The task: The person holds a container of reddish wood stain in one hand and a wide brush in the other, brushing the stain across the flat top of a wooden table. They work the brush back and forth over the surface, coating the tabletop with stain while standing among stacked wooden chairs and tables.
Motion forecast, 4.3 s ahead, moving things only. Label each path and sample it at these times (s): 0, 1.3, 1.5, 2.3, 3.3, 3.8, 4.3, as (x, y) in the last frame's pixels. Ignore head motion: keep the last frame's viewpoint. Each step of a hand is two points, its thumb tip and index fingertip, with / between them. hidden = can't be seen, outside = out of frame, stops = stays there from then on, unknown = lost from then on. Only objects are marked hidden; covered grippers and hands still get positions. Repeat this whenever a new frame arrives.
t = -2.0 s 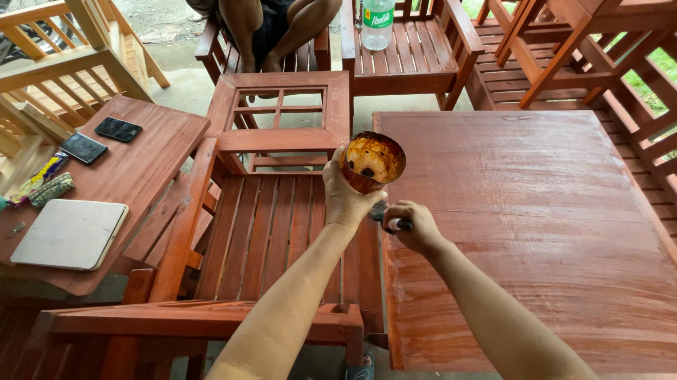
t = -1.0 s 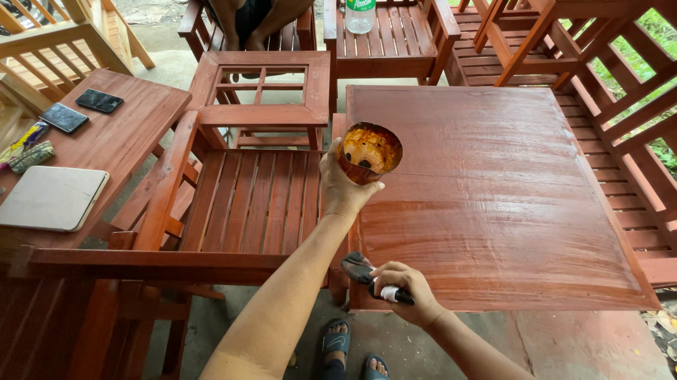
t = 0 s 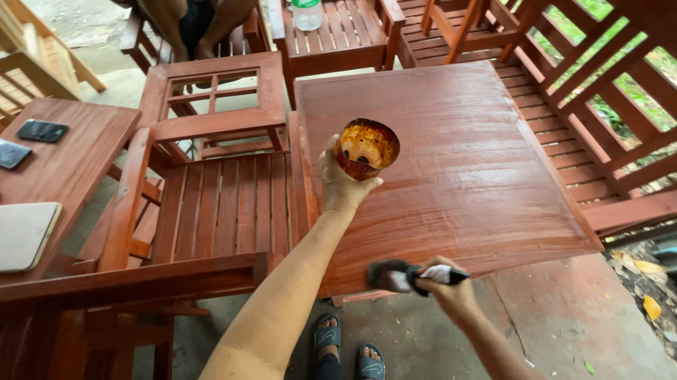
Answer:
cut plastic stain container: (366, 149) (356, 153) (344, 158) (347, 149) (419, 166) (396, 203) (388, 202)
black and white cloth-wrapped brush: (415, 277) (435, 264) (384, 278) (389, 263) (528, 217) (471, 200) (405, 219)
left hand: (381, 182)/(334, 136) (368, 186)/(324, 139) (358, 190)/(313, 144) (363, 179)/(315, 136) (428, 196)/(391, 141) (395, 216)/(382, 173) (384, 230)/(378, 181)
right hand: (418, 281)/(423, 274) (434, 272)/(433, 267) (382, 287)/(379, 282) (390, 266)/(394, 261) (523, 219)/(528, 215) (476, 213)/(477, 201) (407, 224)/(399, 218)

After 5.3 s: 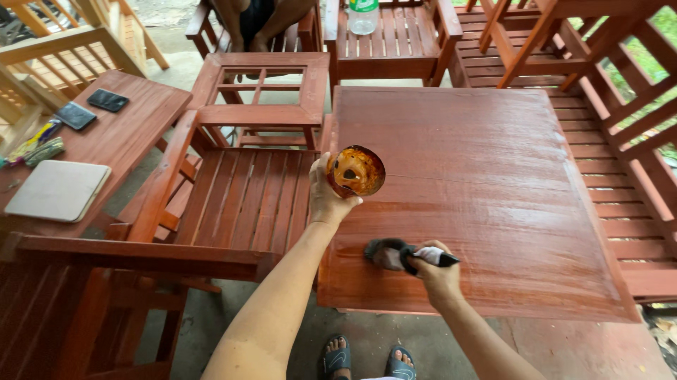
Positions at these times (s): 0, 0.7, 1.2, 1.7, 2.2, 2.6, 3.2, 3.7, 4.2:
cut plastic stain container: (355, 172) (399, 171) (357, 163) (343, 162) (348, 158) (360, 158) (393, 158) (363, 151) (341, 152)
black and white cloth-wrapped brush: (408, 256) (618, 278) (490, 256) (361, 244) (425, 233) (410, 235) (601, 253) (477, 229) (354, 228)
left hand: (362, 198)/(326, 154) (405, 197)/(371, 149) (368, 190)/(329, 146) (352, 189)/(311, 145) (360, 184)/(318, 139) (369, 186)/(330, 141) (403, 185)/(366, 139) (373, 178)/(332, 134) (351, 178)/(310, 134)
right hand: (409, 257)/(418, 253) (614, 269)/(629, 274) (489, 259)/(488, 254) (357, 250)/(363, 246) (416, 235)/(420, 235) (407, 239)/(413, 236) (598, 248)/(609, 251) (475, 232)/(476, 227) (353, 229)/(354, 227)

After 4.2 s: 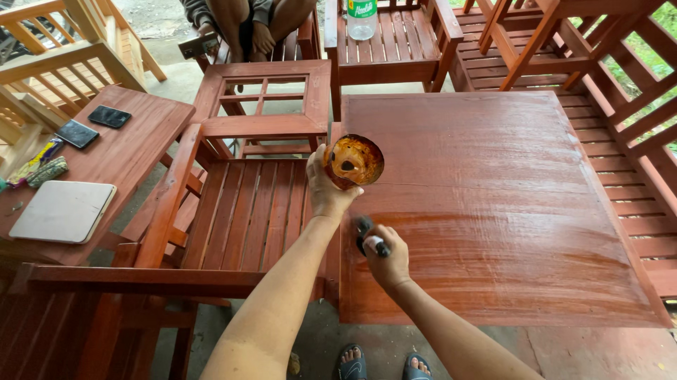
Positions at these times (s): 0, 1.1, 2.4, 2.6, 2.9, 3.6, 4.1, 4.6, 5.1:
cut plastic stain container: (353, 161) (378, 164) (379, 162) (371, 167) (385, 170) (449, 181) (422, 185) (368, 199) (411, 199)
black and white cloth-wrapped brush: (369, 239) (389, 277) (408, 270) (366, 277) (392, 286) (647, 313) (550, 295) (378, 303) (454, 316)
left hand: (364, 188)/(321, 145) (388, 192)/(345, 147) (388, 190)/(345, 143) (380, 194)/(340, 149) (394, 198)/(354, 152) (455, 211)/(416, 160) (429, 213)/(391, 162) (376, 227)/(336, 181) (417, 228)/(379, 178)
right hand: (369, 240)/(370, 238) (388, 282)/(393, 278) (408, 278)/(406, 274) (368, 282)/(367, 278) (393, 292)/(399, 287) (647, 309)/(659, 312) (550, 296)/(549, 292) (376, 306)/(377, 305) (453, 321)/(460, 319)

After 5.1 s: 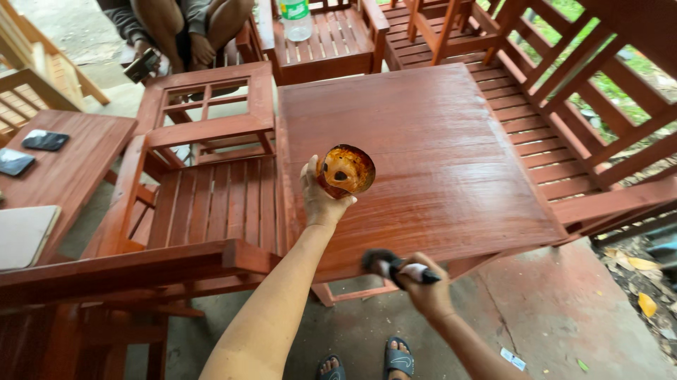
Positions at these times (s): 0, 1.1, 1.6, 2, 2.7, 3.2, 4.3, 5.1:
cut plastic stain container: (346, 171) (400, 151) (416, 162) (411, 172) (322, 150) (291, 140) (349, 122) (270, 130)
black and white cloth-wrapped brush: (398, 268) (556, 214) (510, 196) (453, 167) (397, 161) (323, 189) (525, 154) (299, 190)
left hand: (356, 197)/(314, 155) (410, 179)/(368, 134) (422, 188)/(387, 143) (413, 185)/(392, 148) (326, 173)/(293, 131) (301, 162)/(259, 126) (360, 145)/(320, 112) (285, 153)/(239, 123)
right hand: (398, 273)/(403, 270) (548, 213)/(556, 208) (505, 194)/(514, 189) (453, 169)/(458, 161) (400, 162)/(406, 156) (322, 190)/(327, 184) (523, 148)/(526, 146) (297, 196)/(297, 193)

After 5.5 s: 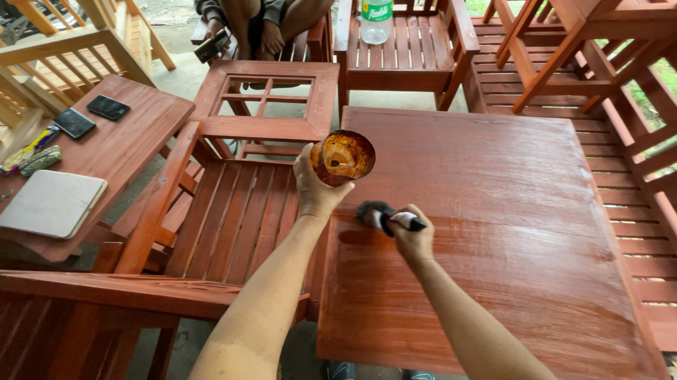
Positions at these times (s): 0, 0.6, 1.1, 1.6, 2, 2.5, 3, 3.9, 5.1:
cut plastic stain container: (343, 157) (413, 160) (378, 155) (320, 157) (317, 155) (330, 157) (333, 159) (326, 163) (345, 163)
black and white cloth-wrapped brush: (388, 218) (604, 245) (522, 218) (360, 212) (379, 210) (378, 227) (369, 237) (365, 229) (364, 294)
left hand: (353, 183)/(311, 144) (421, 188)/(383, 145) (389, 181)/(346, 141) (332, 182)/(284, 145) (329, 180)/(283, 142) (342, 183)/(298, 145) (344, 185)/(299, 147) (338, 188)/(292, 149) (357, 188)/(309, 148)
right hand: (388, 220)/(393, 217) (598, 237)/(610, 238) (518, 217)/(521, 211) (356, 215)/(356, 216) (380, 210)/(384, 208) (378, 227)/(382, 227) (370, 239)/(375, 238) (366, 230)/(369, 225) (371, 299)/(371, 290)

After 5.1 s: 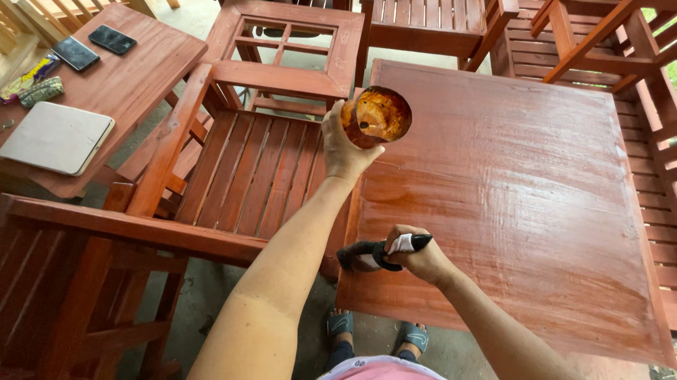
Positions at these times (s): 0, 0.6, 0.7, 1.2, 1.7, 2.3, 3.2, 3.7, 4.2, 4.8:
cut plastic stain container: (377, 117) (355, 118) (350, 119) (356, 118) (424, 117) (461, 119) (448, 159) (405, 132) (370, 121) (412, 123)
black and white cloth-wrapped brush: (382, 253) (375, 288) (379, 272) (401, 186) (464, 218) (654, 244) (471, 172) (493, 156) (424, 163) (638, 209)
left hand: (385, 146)/(341, 97) (367, 147)/(318, 100) (363, 148)/(311, 102) (369, 148)/(321, 101) (426, 150)/(392, 97) (464, 152)/(430, 98) (449, 176)/(448, 126) (404, 150)/(385, 102) (373, 147)/(340, 101) (414, 150)/(383, 101)
right hand: (389, 259)/(390, 250) (384, 291)/(383, 285) (387, 278)/(386, 270) (397, 189)/(404, 186) (464, 220)/(470, 219) (656, 238)/(667, 240) (472, 184)/(472, 174) (500, 158)/(510, 149) (423, 164)/(430, 160) (639, 196)/(649, 198)

